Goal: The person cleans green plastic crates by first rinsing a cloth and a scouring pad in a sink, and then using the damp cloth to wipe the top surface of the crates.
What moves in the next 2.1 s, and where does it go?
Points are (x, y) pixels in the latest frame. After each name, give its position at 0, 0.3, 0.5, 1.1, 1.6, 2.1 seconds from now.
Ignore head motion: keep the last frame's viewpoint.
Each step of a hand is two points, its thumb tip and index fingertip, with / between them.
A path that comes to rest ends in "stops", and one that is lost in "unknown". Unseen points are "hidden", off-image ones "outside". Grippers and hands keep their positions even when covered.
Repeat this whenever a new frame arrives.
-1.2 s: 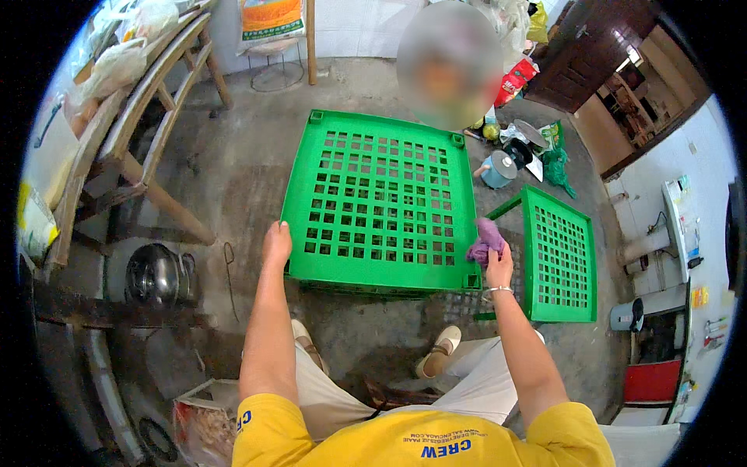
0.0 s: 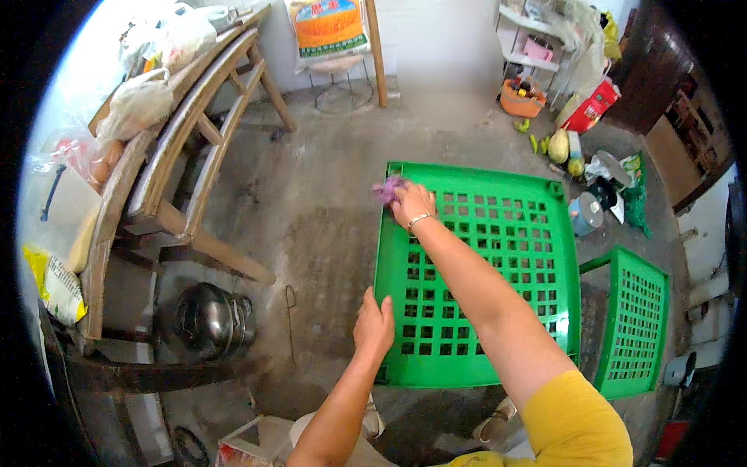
purple cloth: (390, 190) (400, 209) (394, 258) (448, 317) (414, 196) (432, 172)
left hand: (387, 299)/(369, 288) (387, 297)/(369, 288) (372, 290)/(367, 284) (376, 284)/(366, 275) (389, 296)/(370, 284) (377, 302)/(365, 286)
right hand: (397, 201)/(399, 189) (394, 230)/(395, 217) (389, 287)/(388, 274) (461, 316)/(463, 295) (395, 213)/(391, 192) (425, 197)/(423, 184)

